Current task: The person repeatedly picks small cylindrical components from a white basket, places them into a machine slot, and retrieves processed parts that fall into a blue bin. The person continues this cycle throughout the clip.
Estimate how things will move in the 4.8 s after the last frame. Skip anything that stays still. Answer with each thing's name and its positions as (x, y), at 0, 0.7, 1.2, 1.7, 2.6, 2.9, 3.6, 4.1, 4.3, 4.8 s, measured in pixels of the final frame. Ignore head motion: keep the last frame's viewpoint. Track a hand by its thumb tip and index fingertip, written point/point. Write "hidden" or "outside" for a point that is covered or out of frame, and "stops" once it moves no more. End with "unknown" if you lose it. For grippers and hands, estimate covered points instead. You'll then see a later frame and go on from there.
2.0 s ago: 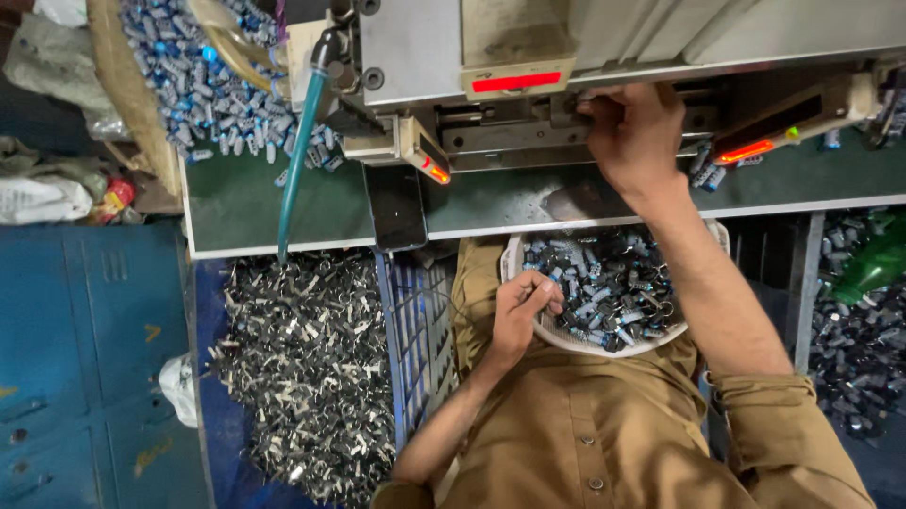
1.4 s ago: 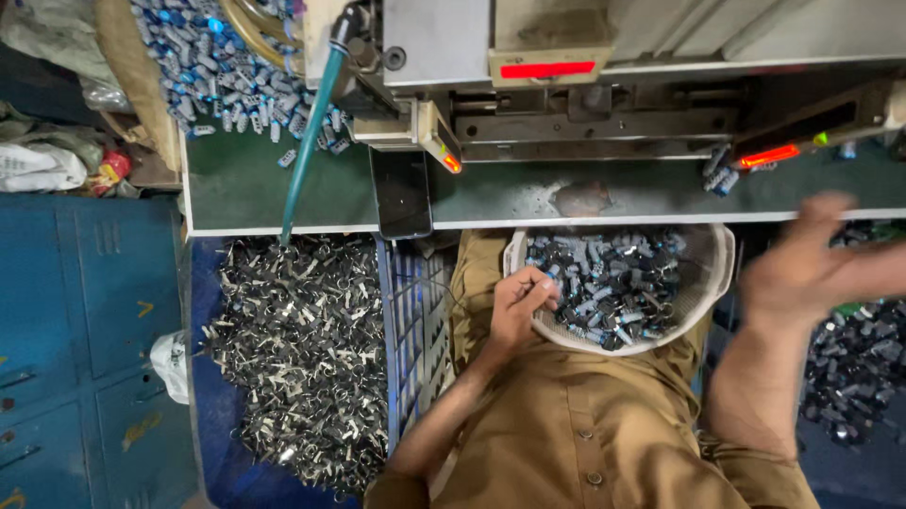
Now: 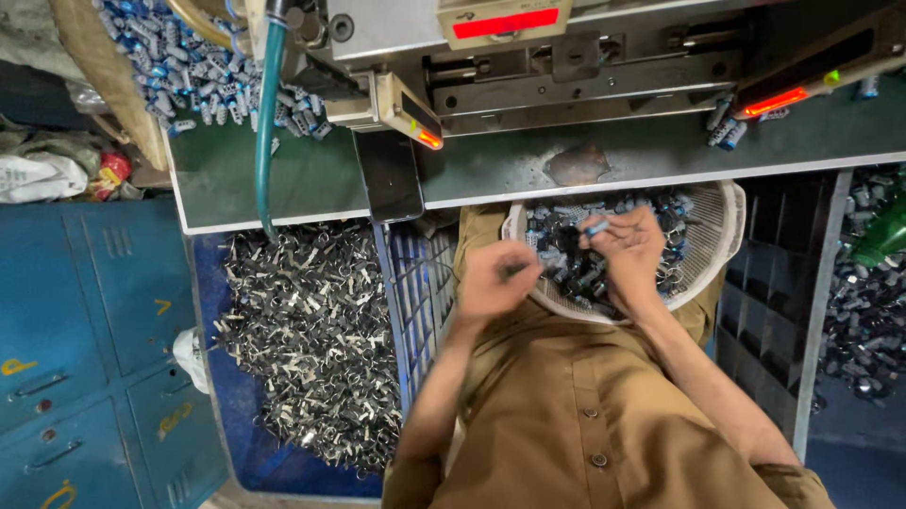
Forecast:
small blue-gray cylindrical component: (596, 228) (599, 55) hidden hidden hidden hidden hidden hidden hidden hidden
small blue-gray cylindrical component: hidden hidden hidden hidden (577, 239) (579, 241) (583, 249) (589, 243) (614, 227) (599, 56)
left hand: (538, 266)/(535, 260) (558, 245)/(567, 219) (595, 219)/(598, 194) (557, 253)/(568, 256) (567, 244)/(563, 234) (569, 250)/(566, 240) (571, 253)/(567, 244) (570, 256)/(568, 250) (553, 257)/(548, 250) (560, 252)/(573, 261)
right hand: (592, 237)/(614, 224) (632, 48)/(611, 51) (607, 63)/(597, 63) (588, 242)/(582, 228) (811, 165)/(838, 132) (842, 167)/(854, 138) (588, 255)/(589, 237) (590, 244)/(613, 234) (607, 237)/(632, 219) (633, 61)/(626, 51)

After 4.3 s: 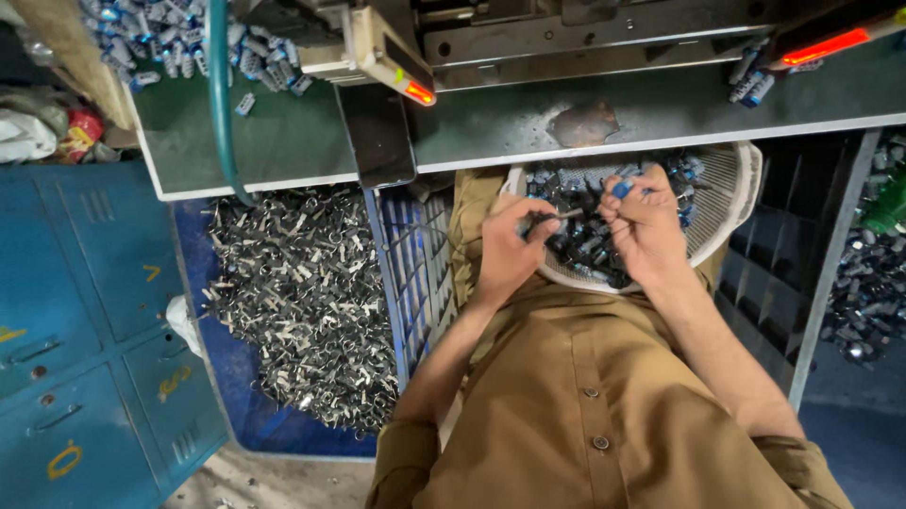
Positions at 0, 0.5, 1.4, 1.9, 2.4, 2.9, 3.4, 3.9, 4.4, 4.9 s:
small blue-gray cylindrical component: (621, 188) outside hidden hidden hidden hidden hidden hidden hidden hidden
small blue-gray cylindrical component: hidden hidden hidden (576, 207) (578, 210) (609, 183) hidden hidden hidden hidden
left hand: (554, 223)/(549, 216) (562, 217)/(576, 226) (556, 210)/(560, 221) (565, 207)/(569, 215) (561, 212)/(558, 203) (486, 225)/(510, 233) (572, 234)/(577, 231) (572, 219)/(572, 212) (626, 196)/(614, 174) (595, 196)/(595, 187)
right hand: (614, 199)/(641, 179) outside outside/(902, 92) (844, 137)/outside (584, 215)/(582, 203) (608, 184)/(635, 173) outside outside outside (626, 210)/(630, 183)

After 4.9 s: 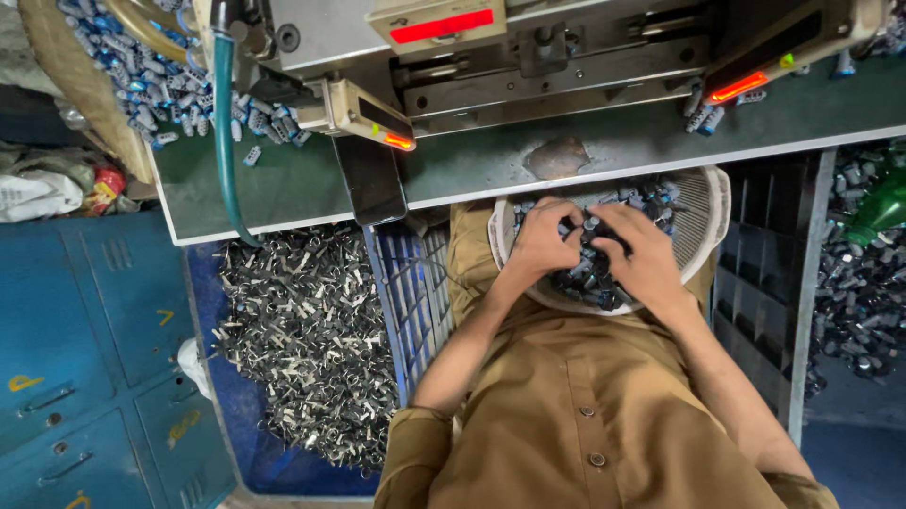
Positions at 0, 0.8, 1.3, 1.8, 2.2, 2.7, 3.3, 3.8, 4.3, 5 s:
small blue-gray cylindrical component: hidden hidden hidden hidden hidden (563, 232) (561, 244) (593, 211) hidden hidden
left hand: (576, 229)/(575, 221) (545, 231)/(549, 223) (550, 234)/(558, 248) (549, 232)/(554, 243) (554, 238)/(555, 250) (560, 239)/(561, 247) (551, 245)/(550, 236) (393, 265)/(424, 293) (550, 264)/(551, 256) (548, 246)/(547, 236)
right hand: (603, 240)/(603, 215) (604, 144)/(627, 136) (554, 44)/(536, 42) (810, 86)/(891, 42) (833, 73)/(886, 32) (823, 151)/(845, 100) (562, 248)/(560, 235) (588, 224)/(608, 198) (571, 29)/(547, 13) (848, 98)/(833, 102)

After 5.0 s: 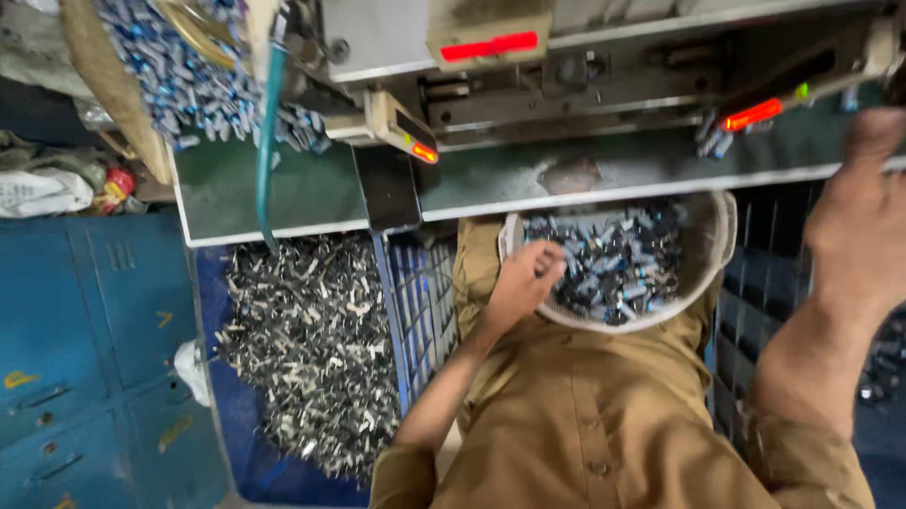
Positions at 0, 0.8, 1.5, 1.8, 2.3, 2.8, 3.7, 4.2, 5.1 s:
small blue-gray cylindrical component: hidden (593, 245) (614, 249) (621, 248) (626, 246) hidden hidden hidden hidden
small blue-gray cylindrical component: hidden hidden hidden hidden hidden (568, 259) (566, 260) (579, 256) (607, 144)
left hand: (561, 267)/(560, 257) (581, 247)/(588, 230) (595, 249)/(601, 245) (601, 256)/(602, 255) (548, 237)/(561, 259) (565, 270)/(561, 249) (550, 264)/(554, 249) (568, 263)/(566, 254) (383, 252)/(429, 293)
right hand: (857, 133)/(842, 136) (599, 261)/(599, 234) (616, 251)/(623, 240) (618, 250)/(628, 243) (617, 253)/(638, 231) (599, 67)/(589, 56) (824, 149)/(855, 121) (589, 254)/(593, 229) (604, 137)/(630, 136)

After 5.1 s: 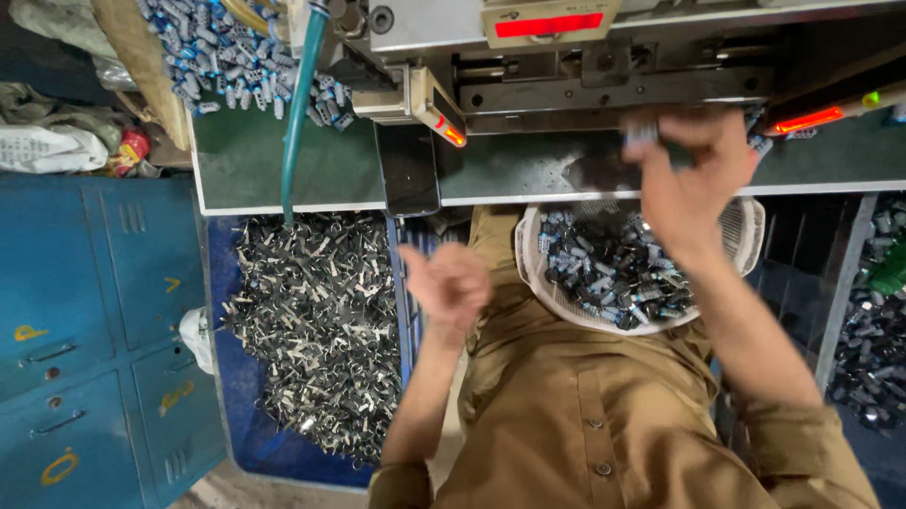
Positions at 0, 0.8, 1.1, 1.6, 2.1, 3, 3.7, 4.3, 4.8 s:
small blue-gray cylindrical component: hidden hidden hidden hidden (629, 251) (641, 124) hidden hidden hidden
left hand: (399, 238)/(444, 282) (586, 264)/(581, 247) (598, 258)/(596, 242) (686, 238)/(692, 218) (606, 254)/(621, 246) (572, 251)/(581, 253) (570, 250)/(571, 254) (558, 242)/(561, 247) (580, 256)/(575, 242)
right hand: (637, 130)/(665, 130) (864, 160)/(877, 101) (881, 139)/(894, 111) (722, 207)/(728, 206) (623, 254)/(615, 244) (650, 124)/(665, 123) (715, 181)/(750, 148) outside (599, 255)/(598, 242)

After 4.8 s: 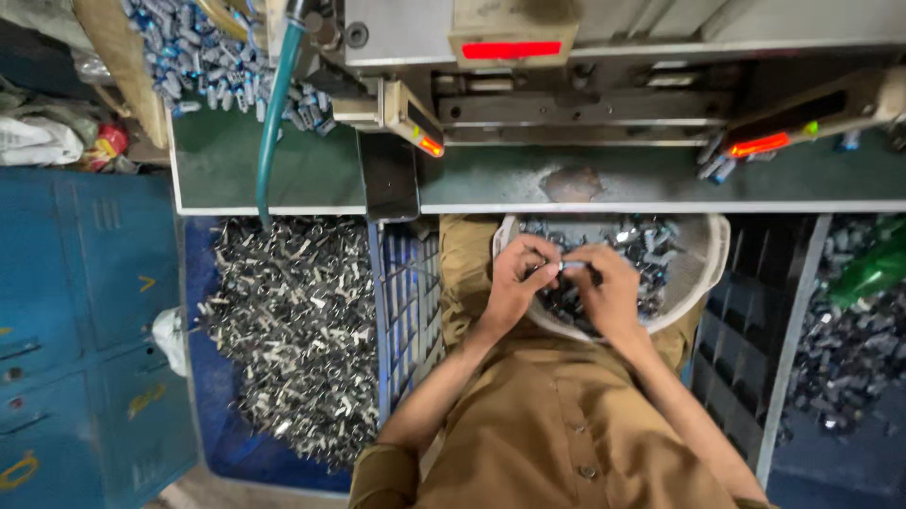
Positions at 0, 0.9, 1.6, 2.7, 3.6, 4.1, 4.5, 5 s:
small blue-gray cylindrical component: (572, 264) (598, 171) hidden hidden hidden hidden hidden hidden
left hand: (549, 267)/(544, 253) (554, 279)/(558, 287) (545, 276)/(546, 279) (542, 267)/(543, 271) (545, 265)/(542, 260) (545, 277)/(542, 288) (534, 272)/(533, 279) (545, 269)/(543, 266)
right hand: (567, 267)/(566, 253) (618, 177)/(624, 172) (747, 162)/(786, 123) (552, 268)/(552, 253) (586, 248)/(603, 236) (582, 88)/(574, 82) (552, 250)/(542, 232) (597, 261)/(609, 238)

